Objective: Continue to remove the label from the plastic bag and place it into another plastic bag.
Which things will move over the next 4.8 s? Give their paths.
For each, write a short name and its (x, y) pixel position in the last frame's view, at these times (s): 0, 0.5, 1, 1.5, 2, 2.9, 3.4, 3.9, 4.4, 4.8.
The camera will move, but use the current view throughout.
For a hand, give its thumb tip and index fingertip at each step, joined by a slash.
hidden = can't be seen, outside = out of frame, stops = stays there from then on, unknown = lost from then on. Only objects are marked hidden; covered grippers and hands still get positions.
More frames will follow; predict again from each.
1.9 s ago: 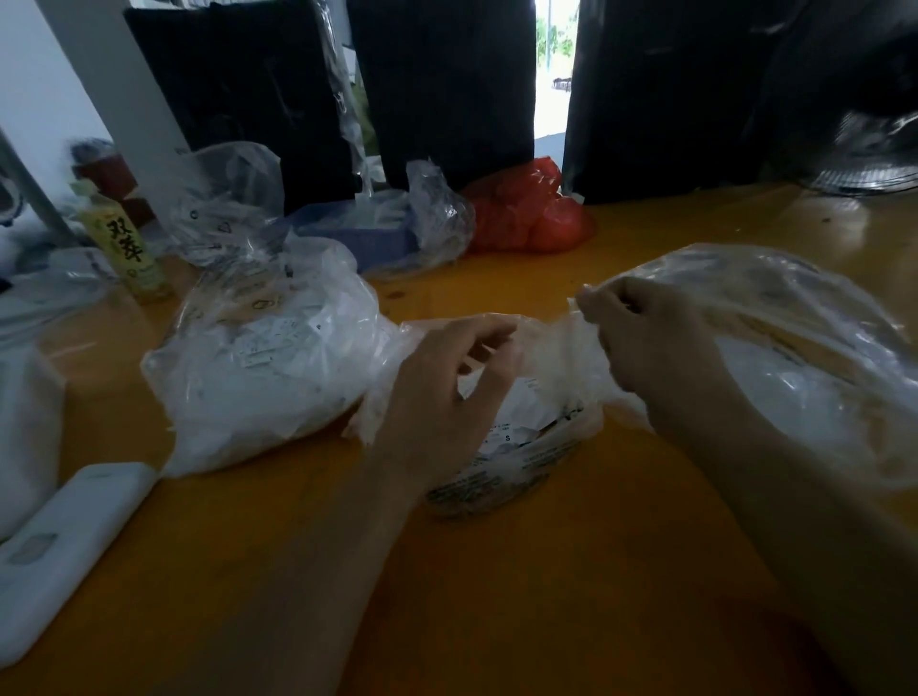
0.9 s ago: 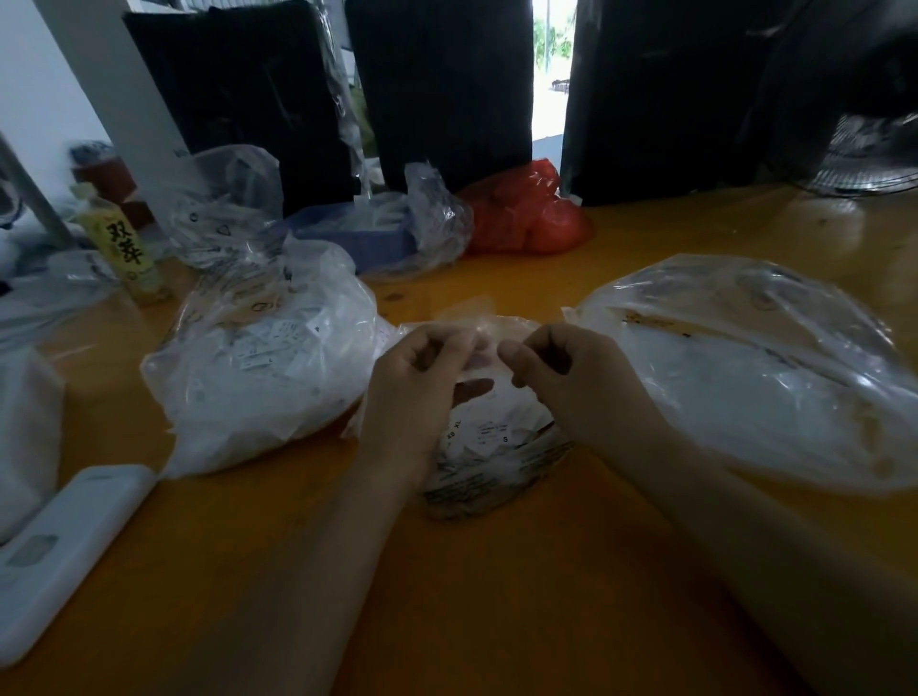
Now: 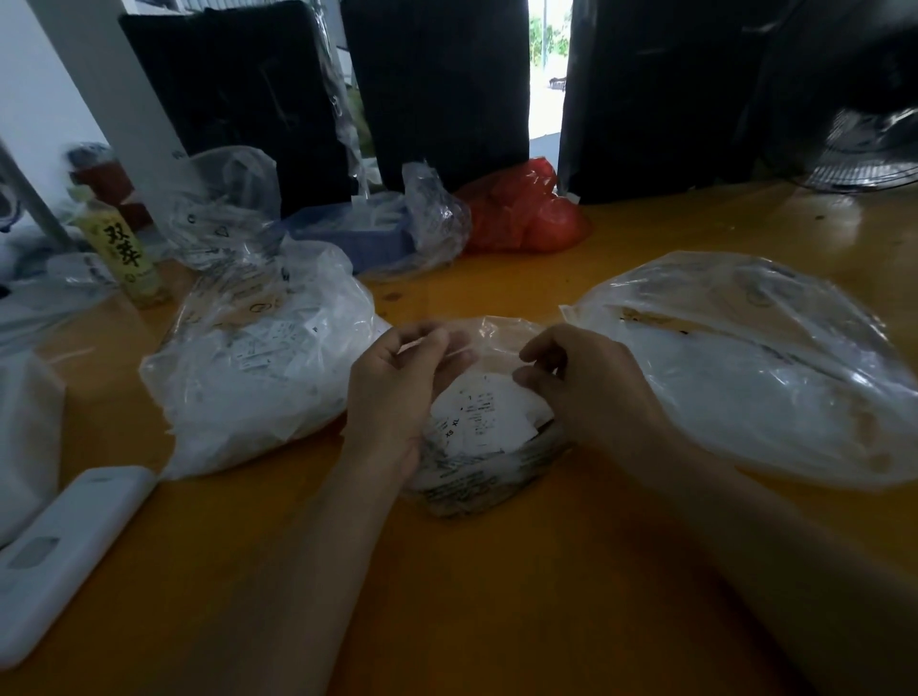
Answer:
large clear plastic bag: (757, 363) (757, 363) (757, 363) (757, 363) (757, 363) (757, 363) (751, 337) (766, 349) (761, 341) (753, 343)
small clear plastic pouch: (445, 342) (457, 340) (461, 343) (469, 340) (490, 352) (491, 353) (272, 327) hidden hidden hidden
white printed label: hidden (513, 324) (535, 305) (519, 316) (496, 351) (495, 352) (275, 327) hidden hidden hidden
left hand: (442, 335)/(445, 326) (461, 337)/(468, 329) (476, 348)/(472, 332) (491, 349)/(482, 332) (479, 348)/(477, 334) (477, 346)/(468, 321) (263, 331)/(261, 309) (272, 319)/(276, 300) (405, 312)/(426, 302) (449, 332)/(482, 332)
right hand: (518, 362)/(521, 348) (545, 303)/(552, 311) (562, 299)/(567, 297) (547, 311)/(555, 304) (522, 339)/(519, 330) (520, 328)/(518, 334) (655, 340)/(650, 358) (677, 372)/(678, 377) (642, 301)/(631, 306) (602, 291)/(606, 294)

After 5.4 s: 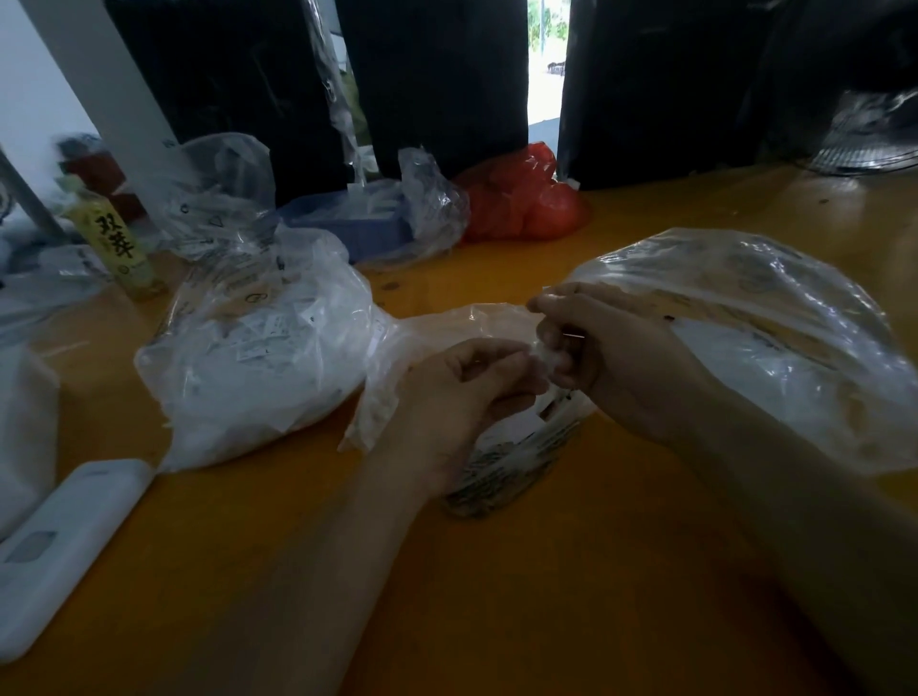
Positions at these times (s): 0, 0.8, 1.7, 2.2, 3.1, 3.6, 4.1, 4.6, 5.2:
large clear plastic bag: (753, 337) (757, 338) (741, 331) (742, 353) stops
small clear plastic pouch: (542, 359) (496, 347) (458, 329) (453, 315) (461, 329) (469, 332) (484, 333) (491, 338) (478, 332)
white printed label: hidden hidden hidden hidden (558, 351) (556, 288) (537, 311) (541, 302) (540, 289)
left hand: (521, 358)/(526, 355) (497, 341)/(502, 336) (464, 324)/(467, 329) (451, 320)/(455, 317) (460, 329)/(459, 319) (477, 331)/(475, 318) (479, 331)/(486, 326) (491, 340)/(489, 329) (482, 338)/(477, 325)
right hand: (542, 303)/(530, 313) (534, 343)/(529, 322) (631, 311)/(647, 344) (474, 419)/(467, 368) (524, 339)/(538, 342) (558, 306)/(531, 305) (518, 332)/(523, 334) (519, 332)/(526, 330) (558, 289)/(562, 278)

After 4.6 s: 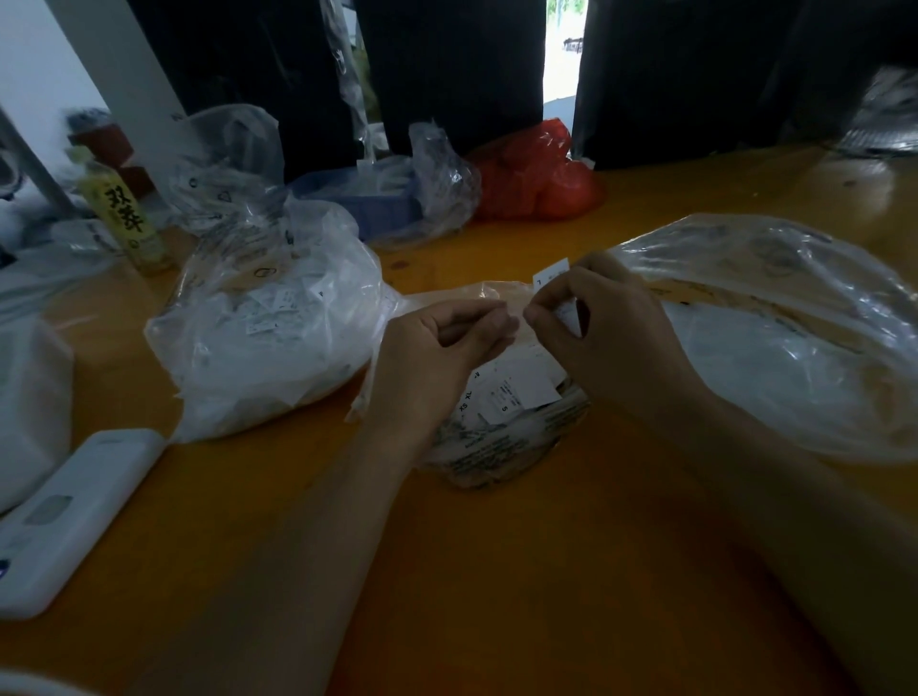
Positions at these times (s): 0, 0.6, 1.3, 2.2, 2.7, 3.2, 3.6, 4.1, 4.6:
small clear plastic pouch: (502, 314) (489, 308) (488, 309) (500, 326) (504, 327) (507, 340) (511, 337) (516, 338) (521, 333)
white printed label: (554, 278) (553, 264) (526, 299) (501, 330) (504, 330) (511, 344) (511, 339) (516, 341) (521, 337)
left hand: (502, 316)/(500, 305) (493, 314)/(488, 301) (489, 309)/(491, 298) (488, 303)/(490, 295) (496, 320)/(499, 294) (500, 343)/(513, 316) (497, 326)/(499, 299) (508, 334)/(505, 322) (510, 340)/(516, 326)
right hand: (530, 309)/(538, 307) (572, 264)/(577, 254) (555, 287)/(548, 276) (529, 305)/(526, 298) (525, 315)/(530, 296) (526, 323)/(529, 311) (528, 324)/(536, 315) (529, 335)/(542, 331) (519, 318)/(537, 301)

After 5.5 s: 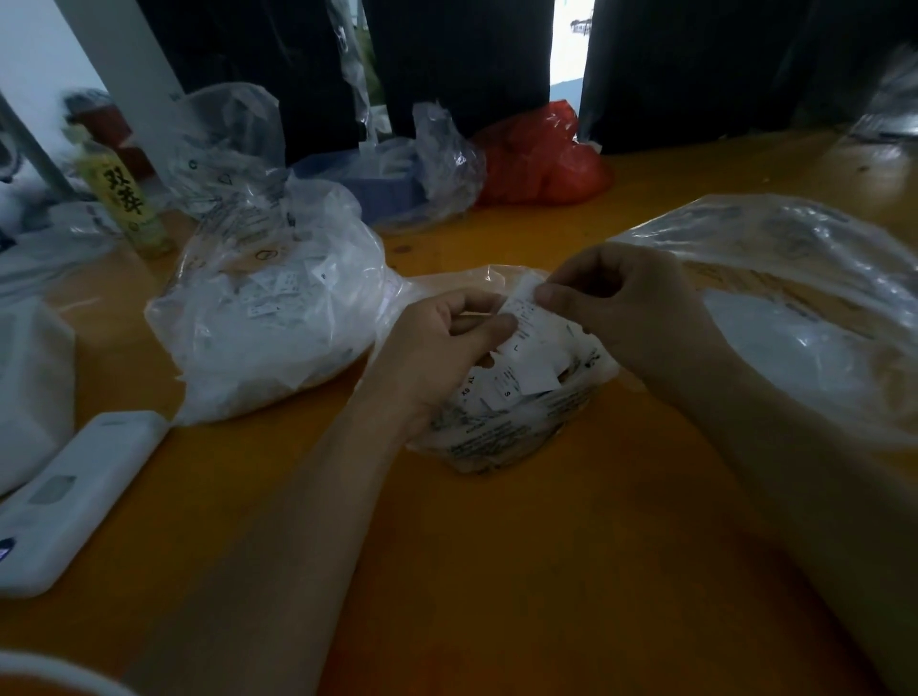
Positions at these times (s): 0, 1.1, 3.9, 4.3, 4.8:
small clear plastic pouch: hidden hidden hidden (557, 296) (512, 290)
left hand: (513, 317)/(506, 303) (494, 315)/(494, 319) (408, 245)/(423, 263) (511, 271)/(549, 312) (493, 314)/(500, 311)
right hand: (540, 285)/(553, 284) (532, 316)/(556, 309) (630, 242)/(630, 286) (575, 270)/(574, 291) (577, 248)/(576, 278)

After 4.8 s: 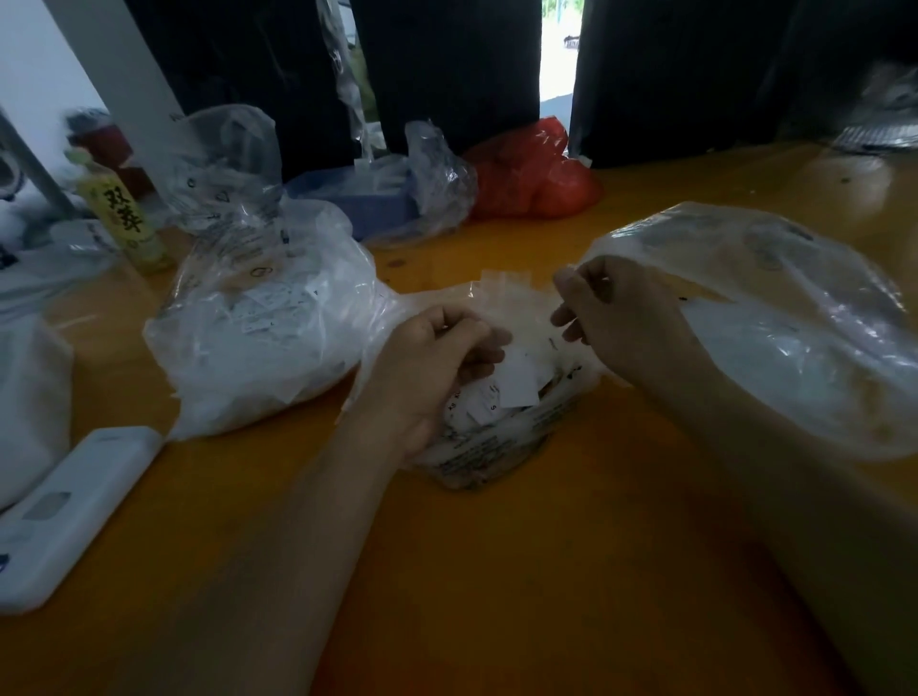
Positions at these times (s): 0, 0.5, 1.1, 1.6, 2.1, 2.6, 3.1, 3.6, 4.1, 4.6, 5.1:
large clear plastic bag: (753, 319) (776, 322) (757, 327) stops
small clear plastic pouch: (499, 304) (487, 325) (499, 329) (472, 314) (468, 306) (472, 306) (480, 309) stops
white printed label: hidden hidden hidden hidden (544, 323) (540, 286) (544, 280) (536, 295) (524, 312) (537, 293) (542, 288)
left hand: (481, 328)/(487, 325) (478, 330)/(484, 322) (487, 316)/(486, 310) (470, 314)/(469, 303) (463, 302)/(465, 299) (466, 303)/(469, 303) (482, 307)/(481, 300) (486, 313)/(475, 301) (488, 313)/(468, 295) (485, 307)/(485, 300) (486, 308)/(482, 300)
right hand: (561, 264)/(561, 292) (590, 250)/(586, 292) (509, 310)/(517, 334) (513, 347)/(524, 344) (534, 288)/(536, 318) (552, 283)/(555, 273) (546, 286)/(543, 286) (535, 287)/(531, 284) (521, 305)/(524, 286) (537, 285)/(537, 268) (546, 278)/(546, 266)

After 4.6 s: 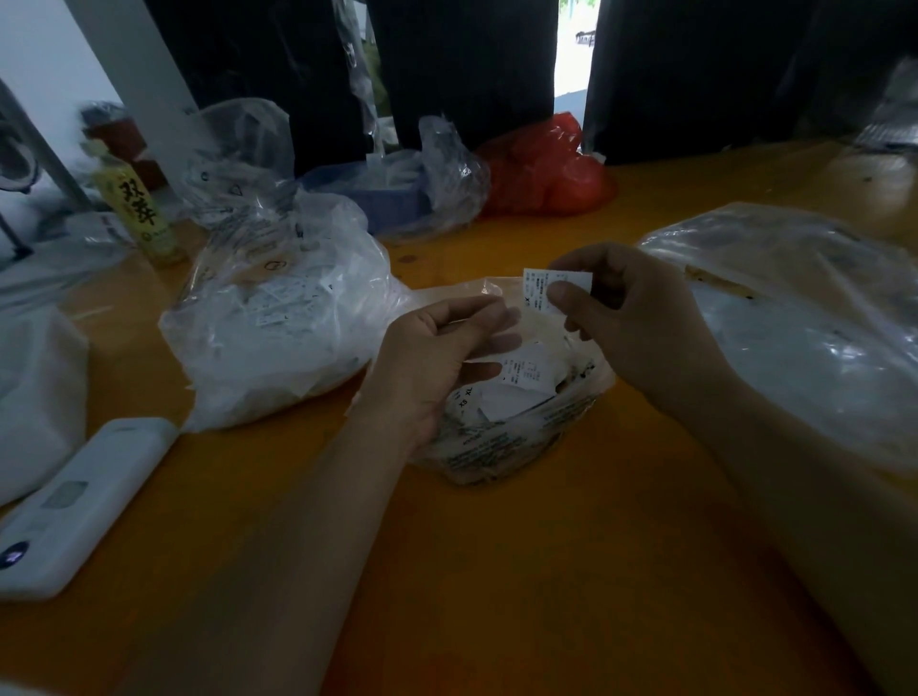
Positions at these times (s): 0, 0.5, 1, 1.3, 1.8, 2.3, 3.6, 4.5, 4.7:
white printed label: (555, 290) (560, 284) (555, 290) (571, 273) (563, 295) (558, 319) (557, 260) (545, 280) (530, 307)
left hand: (501, 304)/(500, 296) (503, 304)/(498, 296) (493, 301)/(496, 294) (490, 290)/(494, 290) (494, 278)/(498, 296) (502, 314)/(503, 305) (493, 303)/(497, 293) stops
right hand: (555, 281)/(556, 265) (564, 274)/(565, 263) (560, 280)/(560, 269) (589, 266)/(577, 249) (544, 286)/(546, 311) (522, 311)/(528, 326) (567, 269)/(577, 237) (557, 282)/(559, 258) (543, 306)/(537, 279)

